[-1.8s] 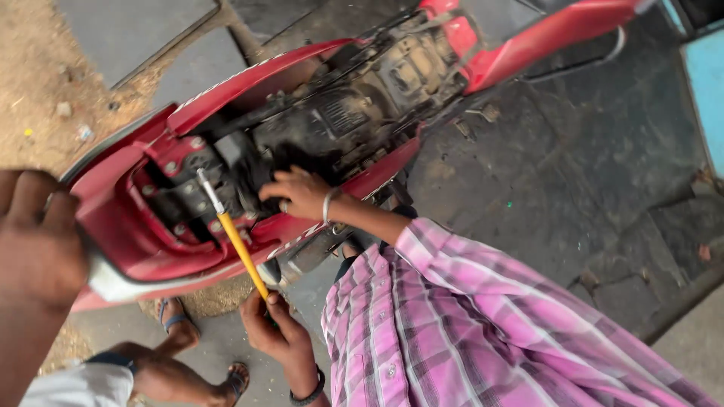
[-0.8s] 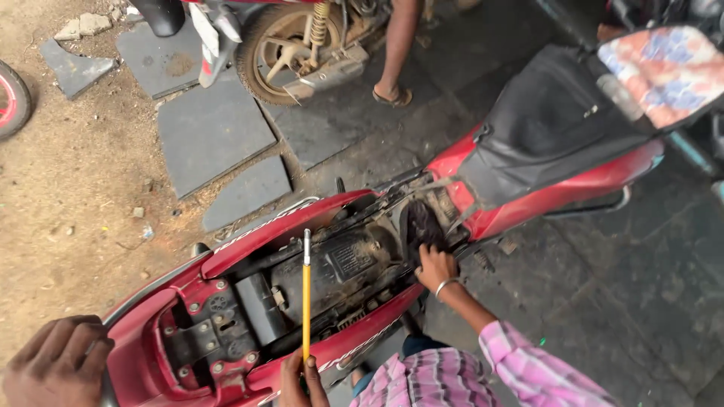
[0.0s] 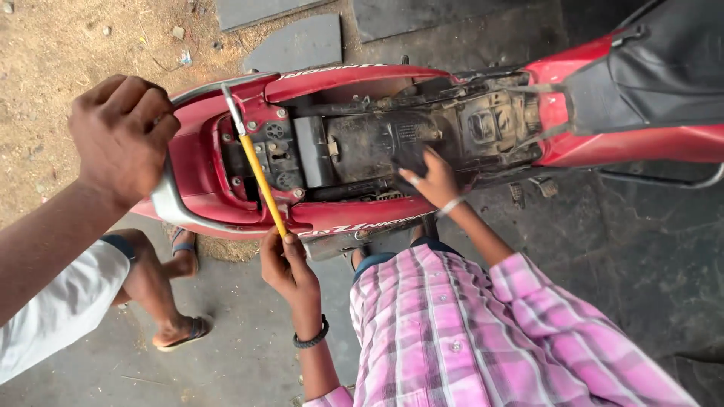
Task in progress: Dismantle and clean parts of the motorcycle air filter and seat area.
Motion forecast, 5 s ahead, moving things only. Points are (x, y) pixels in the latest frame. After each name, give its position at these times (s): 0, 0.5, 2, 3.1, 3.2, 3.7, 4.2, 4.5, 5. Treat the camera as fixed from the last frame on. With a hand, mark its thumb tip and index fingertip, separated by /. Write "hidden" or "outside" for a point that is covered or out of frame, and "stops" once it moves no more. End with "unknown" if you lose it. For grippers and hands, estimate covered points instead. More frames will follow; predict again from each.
yellow-shaft screwdriver with green handle: (267, 194) (242, 174) (525, 187) (518, 162) (516, 158) (511, 152) (527, 156) (519, 158) (525, 159)
black cloth rag: (416, 161) (313, 141) (349, 172) stops
left hand: (287, 238)/(284, 226) (268, 219)/(268, 209) (501, 187)/(512, 193) (491, 167)/(505, 167) (491, 166)/(504, 166) (508, 170)/(506, 152) (503, 171)/(509, 155) (501, 174)/(506, 159) (504, 172)/(504, 162)
right hand: (403, 169)/(409, 150) (338, 194)/(339, 154) (554, 204)/(558, 190) (528, 135)/(540, 139) (540, 137)/(540, 138) (545, 155)/(542, 168) (552, 146)/(541, 163) (547, 153)/(537, 171) (536, 159)/(522, 164)

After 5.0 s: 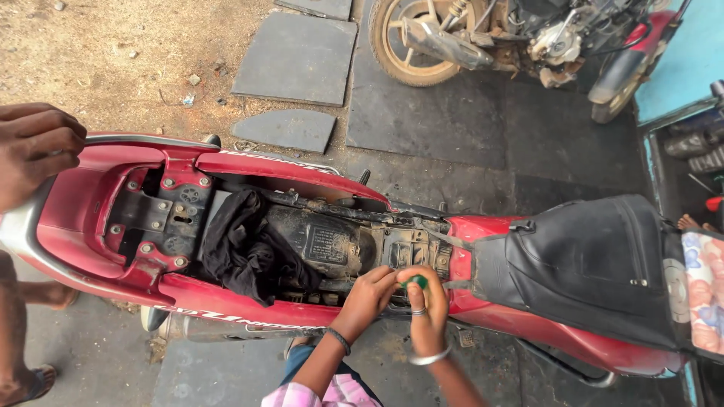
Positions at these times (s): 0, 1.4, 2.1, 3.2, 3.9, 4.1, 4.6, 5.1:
yellow-shaft screwdriver with green handle: (409, 283) (387, 261) (386, 260) (385, 261) (378, 262) (383, 258) (378, 292) (381, 296)
left hand: (397, 289)/(398, 278) (393, 283)/(401, 261) (383, 276)/(405, 260) (378, 271)/(388, 264) (379, 284)/(388, 262) (378, 277)/(391, 263) (380, 299)/(390, 280) (382, 305)/(376, 293)
right hand: (403, 288)/(397, 287) (382, 264)/(400, 258) (391, 274)/(392, 261) (386, 279)/(383, 264) (369, 273)/(387, 258) (385, 275)/(386, 263) (377, 316)/(390, 304) (391, 325)/(407, 313)

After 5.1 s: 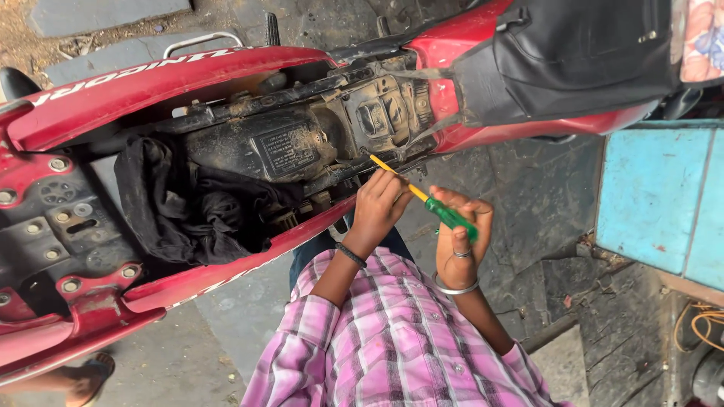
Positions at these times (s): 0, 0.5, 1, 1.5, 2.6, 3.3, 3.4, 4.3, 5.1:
yellow-shaft screwdriver with green handle: (419, 193) (419, 175) (425, 179) (421, 177) (455, 231) (462, 219) (460, 217) (414, 183) (420, 219)
left hand: (413, 194)/(404, 186) (415, 179)/(410, 158) (424, 183)/(408, 176) (409, 183)/(415, 160) (336, 145)/(323, 156) (334, 144)/(320, 158) (334, 143)/(323, 158) (319, 125)/(308, 116) (319, 101)/(321, 93)
right hand: (458, 230)/(461, 205) (473, 214)/(471, 189) (467, 211)/(468, 181) (472, 222)/(461, 177) (460, 227)/(463, 231) (472, 210)/(471, 219) (466, 208)/(466, 216) (380, 173)/(381, 162) (392, 205)/(392, 198)

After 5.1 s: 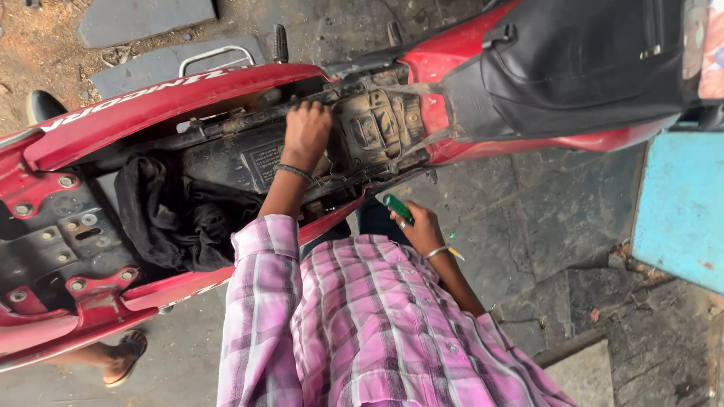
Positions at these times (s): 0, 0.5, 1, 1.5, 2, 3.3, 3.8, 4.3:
yellow-shaft screwdriver with green handle: (423, 230) (420, 219) (429, 220) (421, 192) (408, 183) (363, 165) (441, 219) (428, 217)
dusty black plastic cover: (337, 136) (339, 128) (336, 142) (337, 140) (341, 141) (305, 99) (223, 147) (230, 151)
left hand: (322, 122)/(323, 114) (319, 141)/(321, 128) (330, 157)/(307, 151) (336, 165)/(328, 175) (344, 158)/(336, 164) (309, 133)/(298, 142) (194, 175)/(192, 206) (212, 165)/(208, 186)
right hand: (395, 216)/(395, 209) (394, 209)/(394, 201) (408, 205)/(405, 199) (402, 182)/(401, 176) (383, 173)/(383, 162) (348, 155)/(344, 143) (419, 196)/(423, 191) (408, 198)/(410, 192)

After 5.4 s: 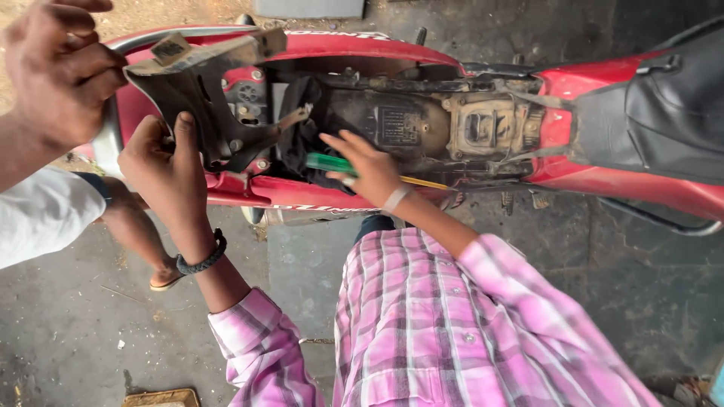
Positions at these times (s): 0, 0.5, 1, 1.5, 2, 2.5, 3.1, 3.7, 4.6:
yellow-shaft screwdriver with green handle: (379, 173) (430, 175) (398, 177) (601, 215) (590, 193) (581, 191) (572, 186) (583, 188) (584, 179)
black cloth rag: (311, 141) (387, 144) (359, 154) (367, 133) (380, 121) (399, 124) (432, 131) stops
dusty black plastic cover: (215, 102) (241, 110) (259, 106) stops
left hand: (182, 112)/(162, 154) (194, 113)/(164, 123) (349, 175)/(338, 132) (366, 172)/(367, 159) (406, 183)/(399, 155) (428, 169)/(422, 147) (538, 199)/(567, 168) (564, 192)/(564, 181) (554, 176)/(570, 176)
right hand: (333, 176)/(330, 138) (398, 169)/(405, 147) (372, 162)/(379, 149) (645, 206)/(612, 218) (620, 190)/(600, 199) (601, 185)/(584, 194) (572, 175)/(575, 178) (616, 200)/(608, 185) (629, 191)/(634, 183)

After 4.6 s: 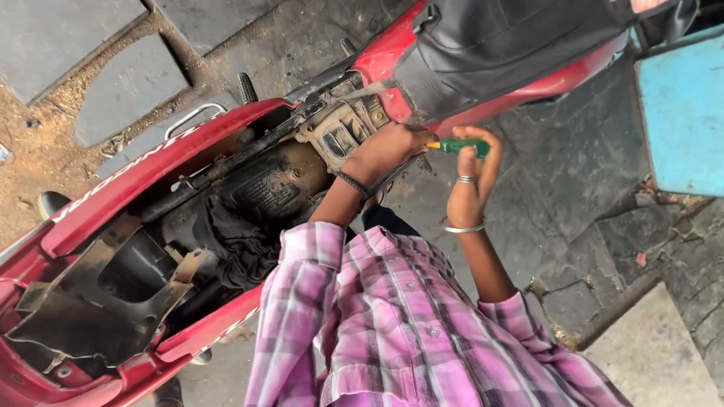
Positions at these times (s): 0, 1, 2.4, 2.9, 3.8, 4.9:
yellow-shaft screwdriver with green handle: (439, 145) (403, 209) (410, 164) (418, 164) (431, 162) (437, 179)
left hand: (422, 149)/(434, 139) (394, 199)/(406, 183) (387, 167)/(391, 154) (414, 178)/(411, 156) (431, 179)/(427, 164) (413, 182)/(411, 168)
right hand: (466, 147)/(469, 133) (397, 253)/(405, 240) (433, 165)/(438, 179) (428, 159)/(418, 165) (445, 166)/(459, 179) (474, 171)/(435, 174)

